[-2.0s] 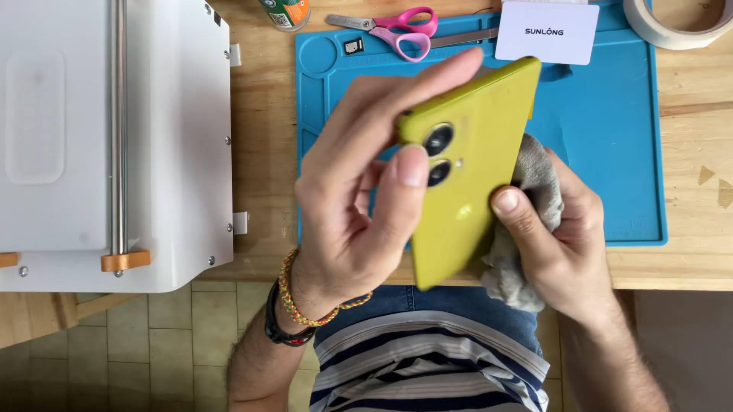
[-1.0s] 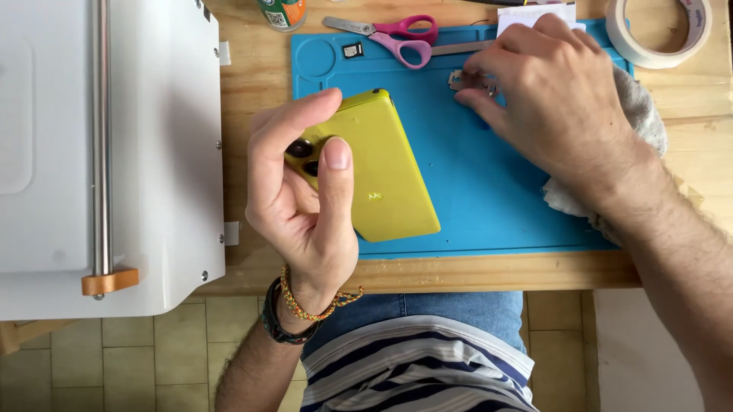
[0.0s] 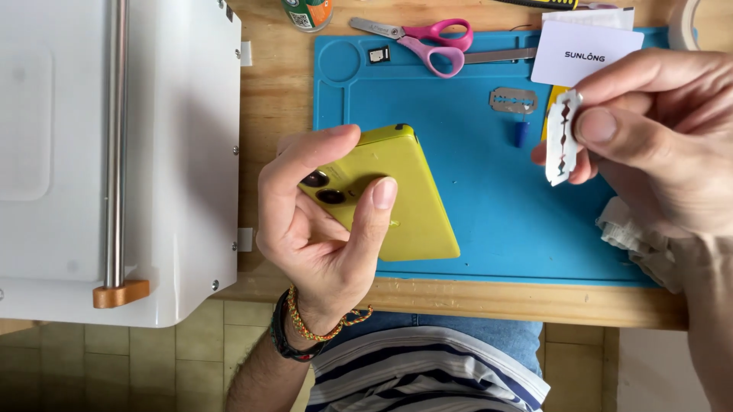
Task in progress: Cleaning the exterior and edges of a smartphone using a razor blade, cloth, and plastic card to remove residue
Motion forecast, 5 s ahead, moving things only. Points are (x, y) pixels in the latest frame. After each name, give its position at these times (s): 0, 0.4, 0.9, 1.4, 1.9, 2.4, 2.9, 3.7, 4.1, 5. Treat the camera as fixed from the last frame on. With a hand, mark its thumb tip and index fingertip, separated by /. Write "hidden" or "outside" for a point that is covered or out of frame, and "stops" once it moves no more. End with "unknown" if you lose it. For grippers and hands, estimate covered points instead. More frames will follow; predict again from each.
yellow-green smartphone: (387, 197) (403, 195) (395, 204) (407, 207) (409, 206) (412, 202) (411, 207) (417, 215) stops
double-edge razor blade: (561, 137) (546, 148) (416, 113) stops
double-edge razor blade: (513, 101) (513, 101) (513, 101) (523, 103) (537, 105) (525, 127) (569, 66) (646, 146) (643, 139) (658, 131)
left hand: (380, 183)/(339, 143) (390, 187)/(344, 148) (386, 201)/(339, 165) (395, 199)/(348, 160) (398, 198)/(352, 155) (398, 198)/(350, 163) (397, 198)/(351, 157) (393, 200)/(350, 160) (389, 200)/(342, 161) (390, 200)/(341, 161)
right hand: (586, 123)/(576, 95) (573, 141)/(568, 110) (513, 66)/(516, 61) (502, 110)/(529, 100) (564, 103)/(559, 76) (551, 131)/(560, 89) (615, 54)/(579, 107) (666, 156)/(716, 115) (669, 151)/(718, 119) (712, 145)/(732, 104)

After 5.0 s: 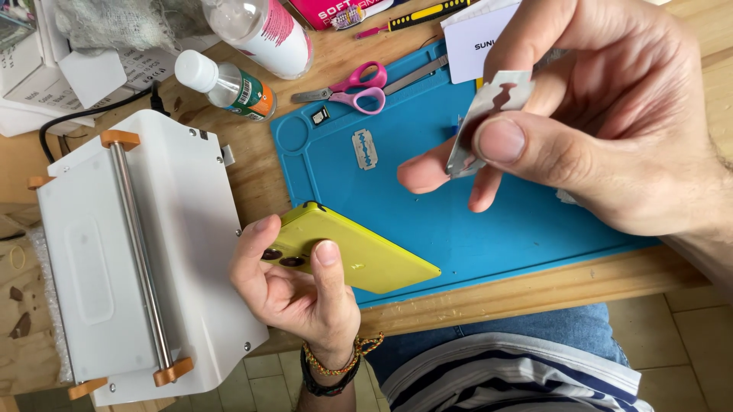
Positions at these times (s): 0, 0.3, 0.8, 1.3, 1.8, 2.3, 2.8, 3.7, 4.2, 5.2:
yellow-green smartphone: (349, 250) (349, 249) (350, 253) (350, 253) (347, 252) (350, 252) (318, 290) (305, 297) (325, 284) (319, 275)
double-edge razor blade: (364, 149) (364, 149) (364, 149) (364, 149) (364, 149) (364, 149) (364, 149) (363, 150) (423, 132) (465, 38)
double-edge razor blade: (489, 121) (511, 135) (487, 93) (542, 35) (542, 48) (536, 76) (411, 120) (409, 106) (408, 99) (408, 99)
left hand: (320, 246)/(270, 229) (321, 247)/(269, 228) (323, 248)/(274, 229) (326, 246)/(282, 227) (322, 247)/(278, 225) (324, 247)/(276, 226) (279, 299)/(250, 295) (283, 291)/(258, 282) (292, 280)/(265, 269) (291, 264)/(260, 251)
right hand: (494, 135)/(501, 92) (495, 175)/(481, 109) (563, 115)/(496, 83) (544, 90)/(567, 37) (543, 103)/(560, 49) (532, 120)/(564, 66) (418, 127)/(422, 112) (362, 175)/(355, 138) (417, 147)/(450, 108) (481, 60)/(457, 26)

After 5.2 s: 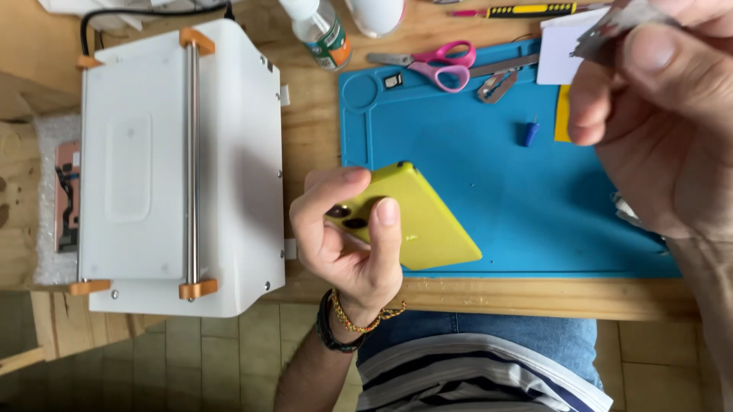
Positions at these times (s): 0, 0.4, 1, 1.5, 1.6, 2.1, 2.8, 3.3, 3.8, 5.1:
yellow-green smartphone: (410, 220) (398, 211) (389, 208) (361, 198) (371, 212) (381, 230) (388, 205) (403, 209) (383, 232) (452, 249)
double-edge razor blade: (619, 29) (544, 112) (524, 164) (515, 184) (513, 183) (491, 227) (493, 163) (505, 166) (506, 200) hidden
left hand: (385, 203)/(357, 182) (379, 192)/(350, 168) (415, 200)/(354, 182) (328, 176)/(326, 154) (342, 195)/(343, 165) (367, 225)/(376, 204) (398, 199)/(390, 175) (415, 204)/(406, 178) (399, 231)/(385, 204) (463, 245)/(454, 216)
right hand: (646, 49)/(635, 10) (581, 64)/(523, 88) (514, 176)/(512, 143) (506, 180)/(516, 173) (502, 183)/(509, 176) (493, 209)/(489, 195) (475, 164)/(504, 153) (486, 168)/(524, 169) (489, 197)/(516, 198) (607, 231)/(627, 222)

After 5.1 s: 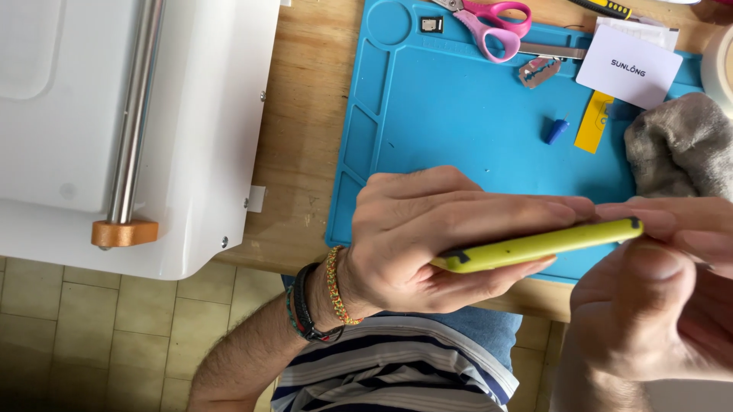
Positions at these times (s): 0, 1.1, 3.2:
yellow-green smartphone: (536, 246) (609, 206) (626, 196)
left hand: (546, 243)/(558, 207) (596, 189)/(614, 169) (633, 211)/(655, 159)
right hand: (675, 253)/(679, 246) (647, 237)/(655, 238) unknown

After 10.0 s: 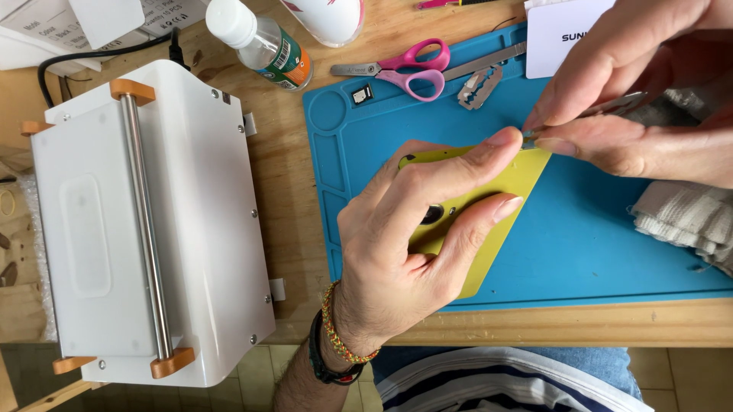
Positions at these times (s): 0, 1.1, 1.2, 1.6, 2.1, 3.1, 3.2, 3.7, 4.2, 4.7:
yellow-green smartphone: (475, 212) (468, 217) (468, 220) (423, 202) (390, 175) (482, 161) (486, 162) (408, 181) (443, 250) (441, 330)
double-edge razor blade: hidden hidden hidden (595, 87) (484, 240) (549, 247) (551, 251) hidden hidden hidden
left hand: (505, 190)/(494, 153) (509, 197)/(407, 95) (507, 198)/(406, 100) (443, 178)/(331, 94) (324, 107)/(322, 74) (379, 121)/(361, 84) (379, 121)/(360, 83) (301, 146)/(228, 120) (372, 199)/(377, 137) (437, 356)/(431, 382)

